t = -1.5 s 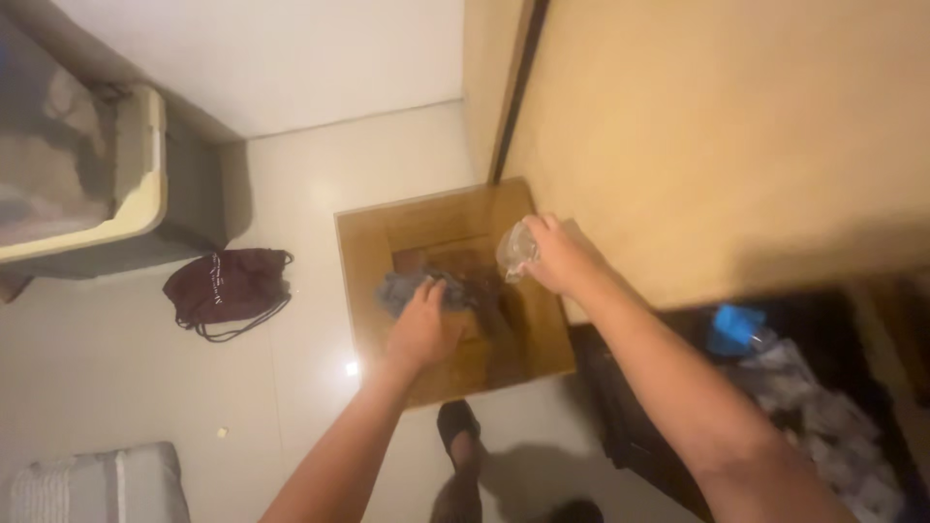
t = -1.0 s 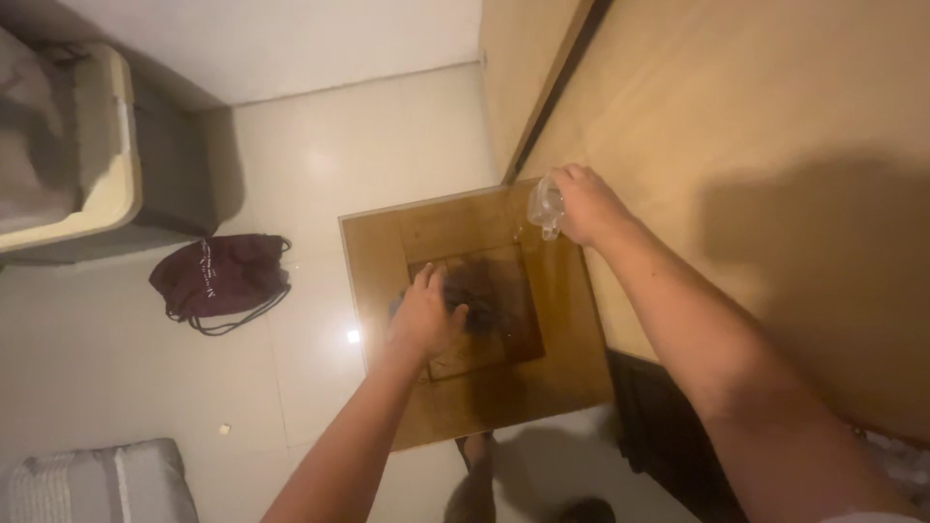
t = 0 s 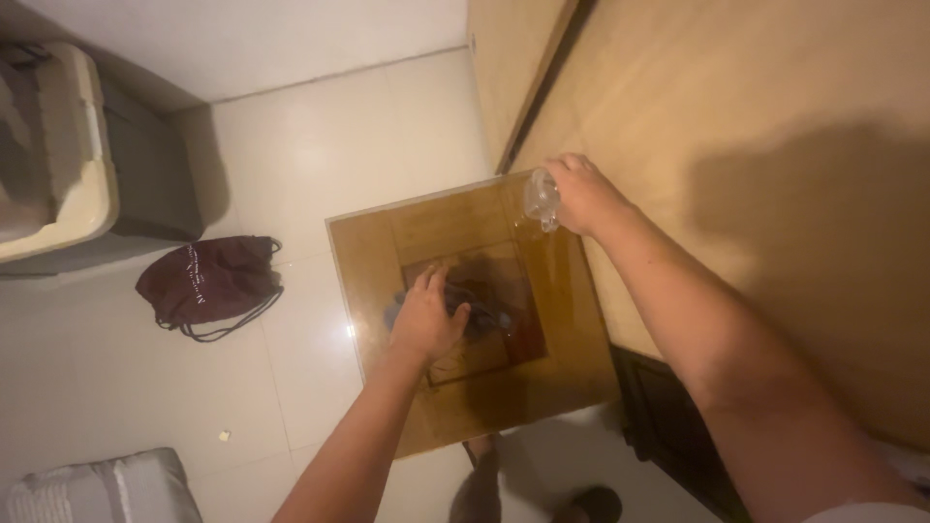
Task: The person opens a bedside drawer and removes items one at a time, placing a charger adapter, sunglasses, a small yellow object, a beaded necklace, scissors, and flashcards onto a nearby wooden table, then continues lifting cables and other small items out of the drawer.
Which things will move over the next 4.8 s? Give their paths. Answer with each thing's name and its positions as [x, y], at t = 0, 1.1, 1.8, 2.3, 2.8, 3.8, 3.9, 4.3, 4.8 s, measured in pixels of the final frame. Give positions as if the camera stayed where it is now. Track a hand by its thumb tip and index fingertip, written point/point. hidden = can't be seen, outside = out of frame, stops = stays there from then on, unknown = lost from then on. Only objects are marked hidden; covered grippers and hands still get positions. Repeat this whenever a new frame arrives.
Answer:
black drawer: [650, 410] [650, 410] [650, 410] [672, 399] [677, 406] [696, 416] [696, 417] [694, 422] [700, 438]
left hand: [465, 307]/[440, 265] [673, 509]/[654, 456] outside/[652, 511] outside/[652, 501] outside/[648, 495] [765, 461]/[751, 441] [769, 461]/[749, 443] [757, 466]/[729, 458] [727, 476]/[706, 478]
right hand: [566, 208]/[543, 164] outside/[791, 499] [699, 497]/[718, 459] [695, 479]/[718, 449] [704, 484]/[722, 461] outside outside outside outside

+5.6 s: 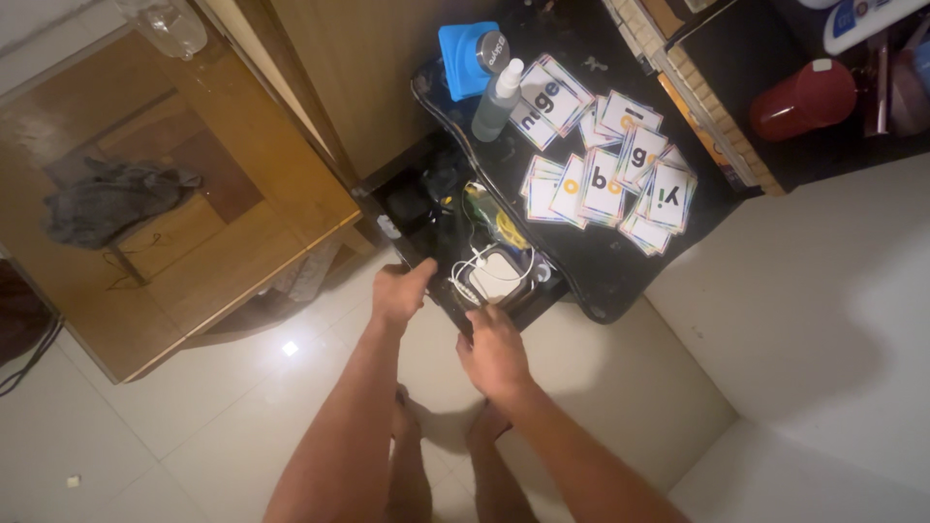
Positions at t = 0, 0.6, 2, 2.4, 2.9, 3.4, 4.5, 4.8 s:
black drawer: [465, 244] [463, 245] [461, 249] [461, 249] [461, 249] [461, 249] [453, 261] [446, 272]
wooden side table with glass top: [157, 200] [157, 200] [157, 200] [147, 190] [125, 183] stops
left hand: [432, 262]/[429, 280] [430, 266]/[427, 282] [188, 296]/[217, 285] [193, 310]/[202, 298] [181, 301]/[184, 283] [229, 297]/[240, 287] [433, 283]/[428, 268] [412, 299]/[411, 290]
right hand: [463, 336]/[472, 315] [461, 340]/[469, 317] [336, 271]/[352, 248] [306, 240]/[307, 221] [303, 233]/[308, 215] [328, 245]/[333, 223] [526, 306]/[530, 314] [506, 322]/[509, 336]

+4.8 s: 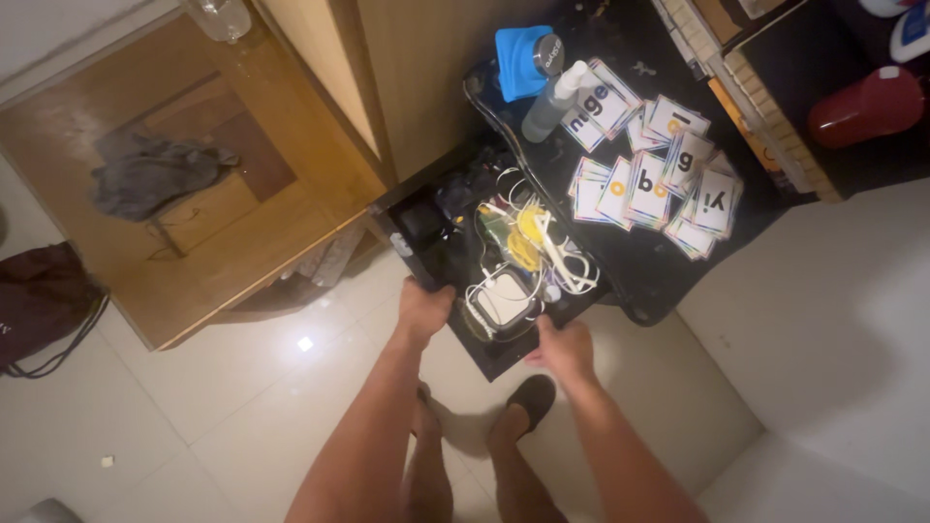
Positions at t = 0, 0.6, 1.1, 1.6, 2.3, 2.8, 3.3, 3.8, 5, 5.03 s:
cream box-shaped speaker: [501, 299] [501, 299] [501, 299] [482, 306] [512, 301] [547, 317] [551, 318] [556, 313] [65, 106] [52, 102]
left hand: [449, 289]/[447, 280] [433, 302]/[433, 292] [442, 312]/[414, 290] [452, 335]/[403, 309] [488, 335]/[447, 285] [538, 312]/[494, 295] [567, 346]/[492, 261] [569, 355]/[508, 271] [119, 192]/[91, 189] [115, 197]/[88, 196]
right hand: [541, 315]/[542, 330] [525, 327]/[528, 347] [518, 338]/[538, 323] [485, 341]/[505, 271] [503, 327]/[533, 254] [538, 355]/[563, 258] [568, 316]/[565, 249] [568, 274]/[543, 236] [131, 141]/[99, 54] [120, 136]/[84, 51]

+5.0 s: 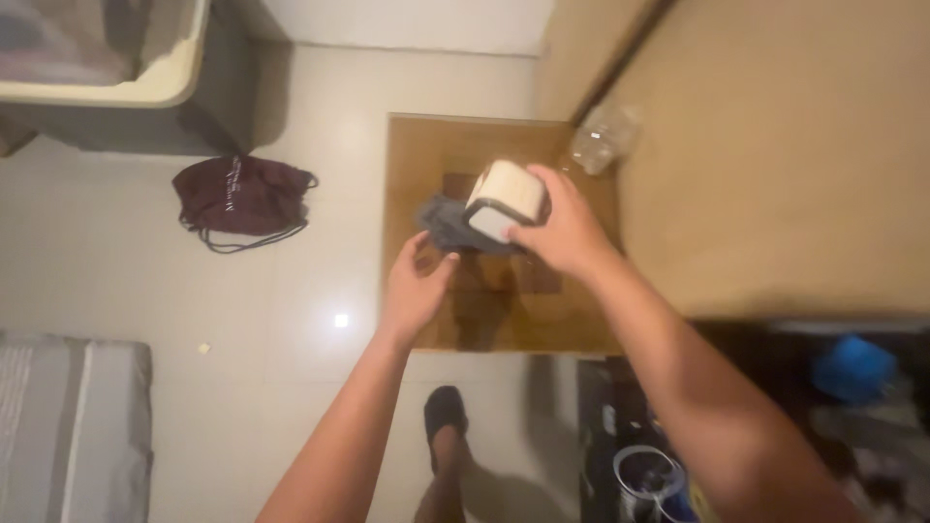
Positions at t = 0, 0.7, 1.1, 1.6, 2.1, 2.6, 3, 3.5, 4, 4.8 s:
cream box-shaped speaker: [504, 202] [427, 133] [420, 120] [416, 117] [406, 132] stops
left hand: [457, 257]/[426, 231] [392, 215]/[364, 206] [400, 203]/[376, 195] [392, 202]/[373, 193] [394, 205]/[375, 193] [471, 264]/[452, 230] [602, 431]/[593, 390] outside/[638, 485] outside/[645, 490] outside/[728, 510]
right hand: [509, 234]/[532, 169] [434, 159]/[436, 104] [430, 147]/[429, 94] [425, 143]/[424, 88] [425, 150]/[446, 82] [570, 259]/[591, 231] [747, 448]/[755, 429] outside outside/[732, 517] outside

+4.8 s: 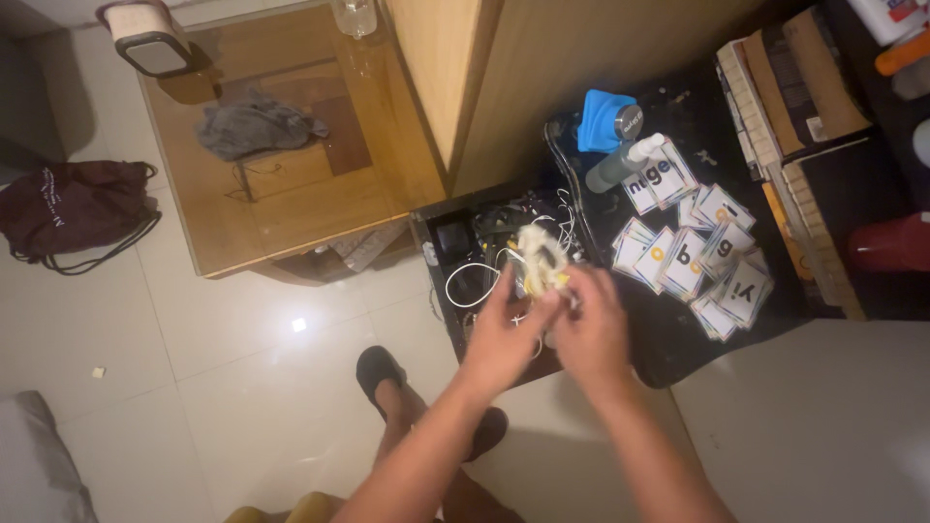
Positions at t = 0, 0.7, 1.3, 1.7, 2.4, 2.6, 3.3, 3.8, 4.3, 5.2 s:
white cat-eye sunglasses: [542, 261] [388, 217] [381, 183] [394, 192] stops
left hand: [548, 297]/[523, 270] [375, 212]/[397, 196] [355, 196]/[347, 185] [365, 202]/[356, 192] [371, 208]/[362, 195] [369, 209]/[362, 194] [384, 255]/[369, 236] [462, 306]/[449, 281] [481, 330]/[469, 305] [520, 317]/[521, 310]
right hand: [557, 295]/[563, 272] [419, 242]/[417, 201] [411, 193]/[402, 168] [429, 180]/[420, 169] [438, 179]/[429, 171] [440, 182]/[433, 172] [537, 227]/[535, 209] [544, 316]/[546, 298] [521, 312]/[532, 292] [540, 323]/[538, 320]

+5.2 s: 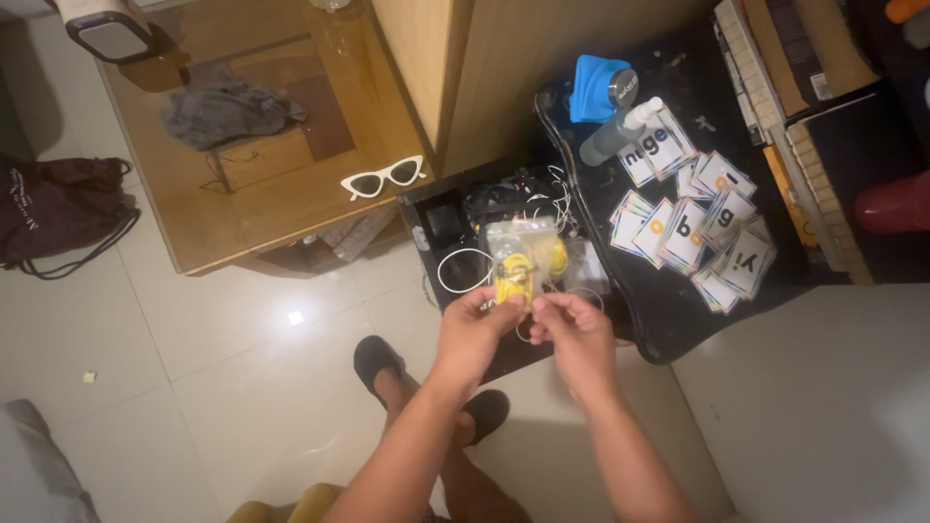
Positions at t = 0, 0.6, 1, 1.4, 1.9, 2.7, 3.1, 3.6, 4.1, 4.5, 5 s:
small clear zip bag with yellow item: [516, 267] [502, 266] [480, 289] [474, 292] [415, 285] [326, 239] [315, 209] [312, 185] stops
left hand: [517, 300]/[519, 292] [501, 298]/[496, 287] [467, 253]/[486, 253] [471, 260]/[488, 269] [413, 256]/[427, 264] [332, 227]/[343, 225] [309, 202]/[313, 200] [311, 213]/[288, 189] [312, 212]/[293, 191] [320, 223]/[296, 200] [411, 250]/[389, 222]
right hand: [539, 305]/[536, 302] [526, 295]/[517, 296] [515, 311]/[515, 318] [489, 316]/[480, 316] [435, 303]/[430, 308] [351, 265]/[349, 270] [354, 231]/[352, 236] [343, 209]/[346, 210] [353, 218]/[369, 210] [383, 233]/[387, 224] [553, 259]/[561, 250]

